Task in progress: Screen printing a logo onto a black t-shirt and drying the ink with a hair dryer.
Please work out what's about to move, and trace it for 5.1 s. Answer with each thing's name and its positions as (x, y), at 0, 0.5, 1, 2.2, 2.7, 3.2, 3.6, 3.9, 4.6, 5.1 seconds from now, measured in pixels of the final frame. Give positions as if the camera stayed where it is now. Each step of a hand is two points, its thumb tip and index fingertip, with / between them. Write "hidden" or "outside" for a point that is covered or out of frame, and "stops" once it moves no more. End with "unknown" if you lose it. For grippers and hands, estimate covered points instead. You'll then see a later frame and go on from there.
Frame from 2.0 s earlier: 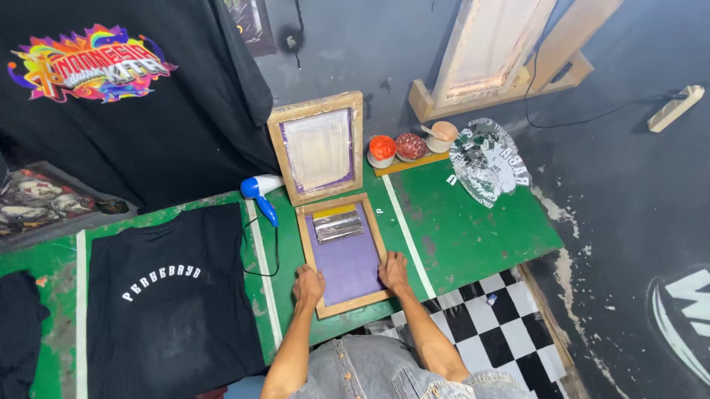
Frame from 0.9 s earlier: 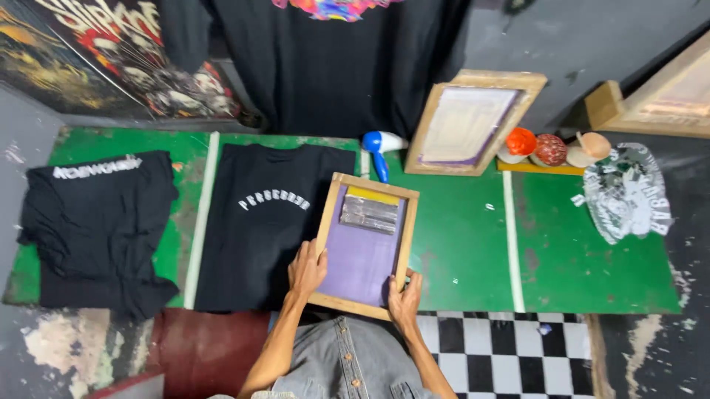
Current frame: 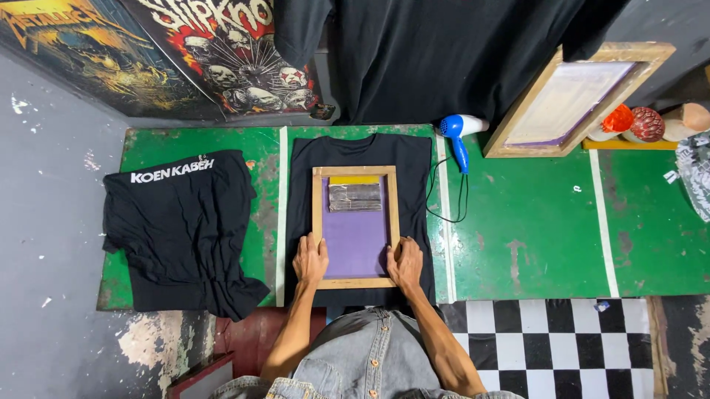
metal squeegee with yellow blade: (355, 194) (355, 194) (350, 198) (349, 275) (347, 196) (347, 264) (354, 261) (349, 191) (345, 276) (344, 198)
left hand: (324, 240)/(312, 233) (334, 238)/(321, 214) (346, 215)/(354, 189) (349, 282)/(350, 268) (342, 203)/(342, 203) (346, 266)/(348, 253) (355, 272)/(352, 267) (348, 197)/(346, 196) (345, 280)/(346, 267) (346, 207)/(343, 202)
right hand: (388, 247)/(399, 240) (384, 244)/(396, 227) (388, 242)/(394, 226) stops

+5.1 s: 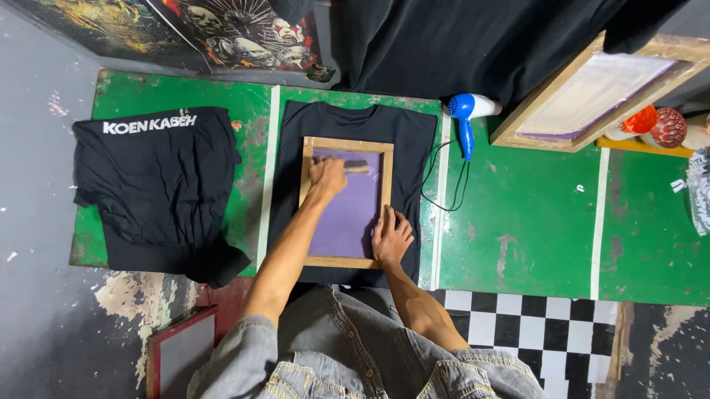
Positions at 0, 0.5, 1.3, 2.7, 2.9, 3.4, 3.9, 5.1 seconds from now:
metal squeegee with yellow blade: (341, 166) (336, 212) (338, 163) (349, 167) (345, 175) stops
left hand: (342, 177)/(339, 170) (334, 220)/(339, 201) (338, 170)/(339, 162) (347, 176)/(350, 155) (342, 199)/(350, 163) (335, 254)/(332, 235) (325, 264)/(328, 252) (311, 259)/(308, 253)
right hand: (380, 218)/(387, 203) (379, 218)/(385, 204) (379, 217)/(386, 203) (381, 220)/(388, 206) (380, 221)/(387, 206) (379, 224)/(389, 207) (375, 273)/(375, 257) (369, 268)/(371, 252)

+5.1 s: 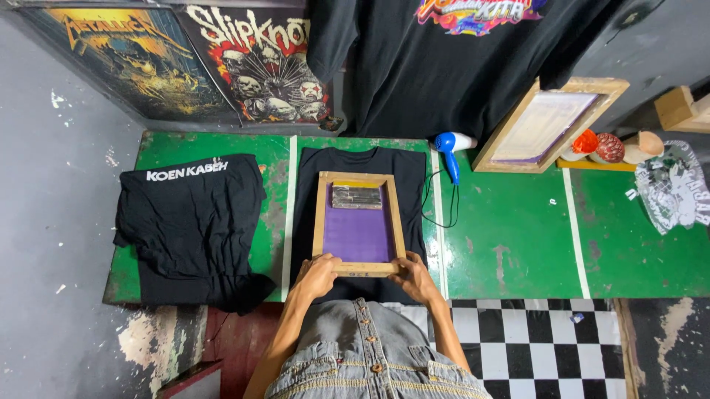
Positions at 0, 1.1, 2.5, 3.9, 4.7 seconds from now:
wooden screen frame with purple mesh: (358, 223) (358, 230) (351, 236) stops
metal squeegee with yellow blade: (357, 195) (357, 195) (352, 263) (353, 245) (354, 244)
left hand: (337, 274)/(334, 269) (344, 237)/(349, 220) (353, 268)/(351, 256) (355, 254)/(354, 258) (356, 248)/(353, 237)
right hand: (389, 278)/(390, 265) (391, 226)/(396, 211) (386, 232)/(390, 215) stops

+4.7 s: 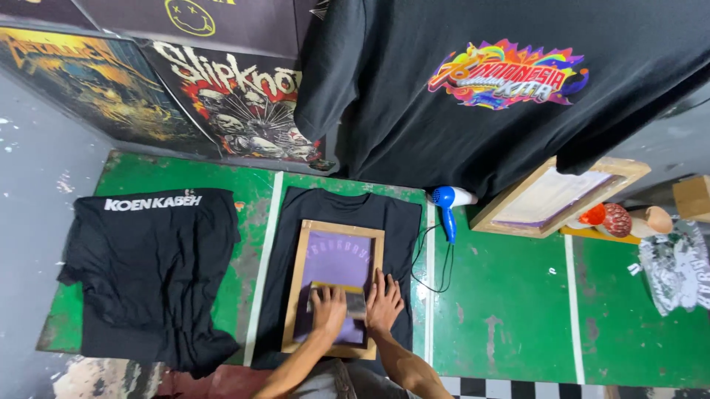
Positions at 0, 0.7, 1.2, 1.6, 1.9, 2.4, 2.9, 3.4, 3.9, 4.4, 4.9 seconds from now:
metal squeegee with yellow blade: (337, 300) (344, 253) (336, 305) (334, 325) (343, 258) (332, 309) (331, 290) (340, 248) (337, 257) stops
left hand: (340, 300)/(338, 288) (340, 256)/(338, 255) (338, 305)/(336, 296) (335, 335)/(334, 333) (340, 259)/(342, 255) (333, 301)/(333, 296) (332, 300)/(328, 295) (340, 255)/(341, 237) (329, 280)/(341, 246) (314, 330)/(319, 308) (296, 331)/(289, 302)
right hand: (373, 286)/(380, 270) (371, 288)/(378, 271) (373, 287)/(378, 269) (373, 287)/(378, 269) (373, 287)/(378, 270) (373, 287)/(377, 269) (375, 285)/(377, 268) (375, 286)/(378, 269) (375, 284)/(378, 267) (365, 319)/(372, 298) (362, 360)/(365, 344)

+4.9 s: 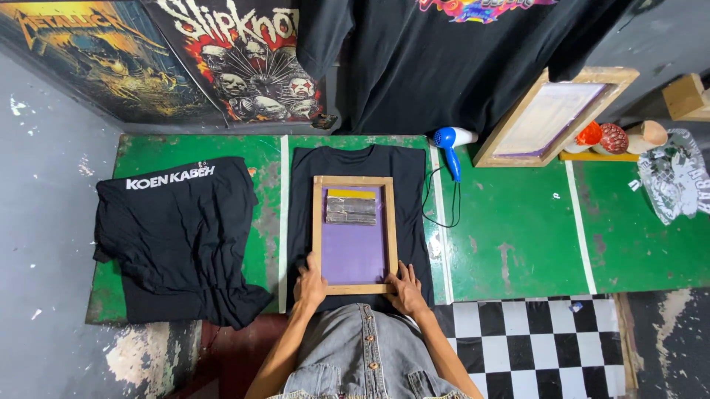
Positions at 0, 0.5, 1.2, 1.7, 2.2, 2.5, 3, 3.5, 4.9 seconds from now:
metal squeegee with yellow blade: (351, 207) (351, 207) (351, 207) (351, 207) (353, 205) (361, 202) (361, 199) (355, 284) (357, 281)
left hand: (321, 280)/(311, 255) (323, 276)/(311, 261) (322, 275)/(310, 263) (323, 275)/(308, 265) (339, 224)/(351, 198) (353, 218)/(359, 192) (354, 207)/(355, 204) (354, 292)/(351, 279) (352, 289)/(353, 274)
right hand: (386, 297)/(386, 283) (390, 295)/(389, 279) (380, 272)/(396, 254) (391, 232)/(397, 223) (396, 234)/(395, 226) stops

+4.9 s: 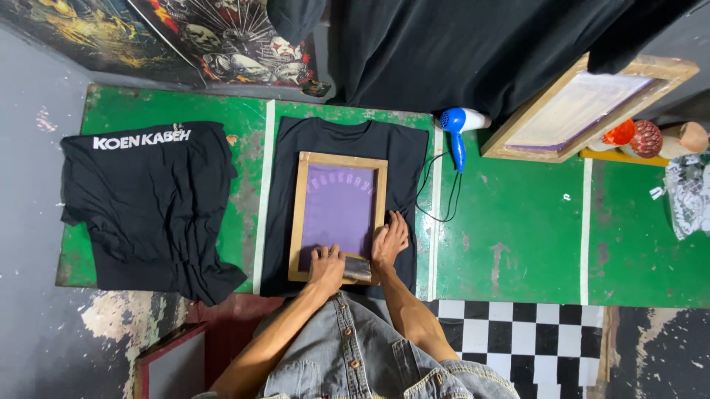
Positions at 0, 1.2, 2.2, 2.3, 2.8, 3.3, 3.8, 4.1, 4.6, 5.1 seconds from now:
metal squeegee with yellow blade: (341, 266) (343, 262) (344, 235) (342, 254) (343, 227) (347, 182) (350, 168) (350, 176) (343, 250) (339, 253)
left hand: (336, 272)/(339, 256) (336, 269)/(339, 253) (338, 244)/(339, 229) (336, 263)/(338, 247) (336, 229)/(334, 228) (340, 189)/(343, 183) (343, 174)/(347, 169) (346, 185)/(348, 178) (341, 259)/(342, 248) (339, 265)/(333, 267)

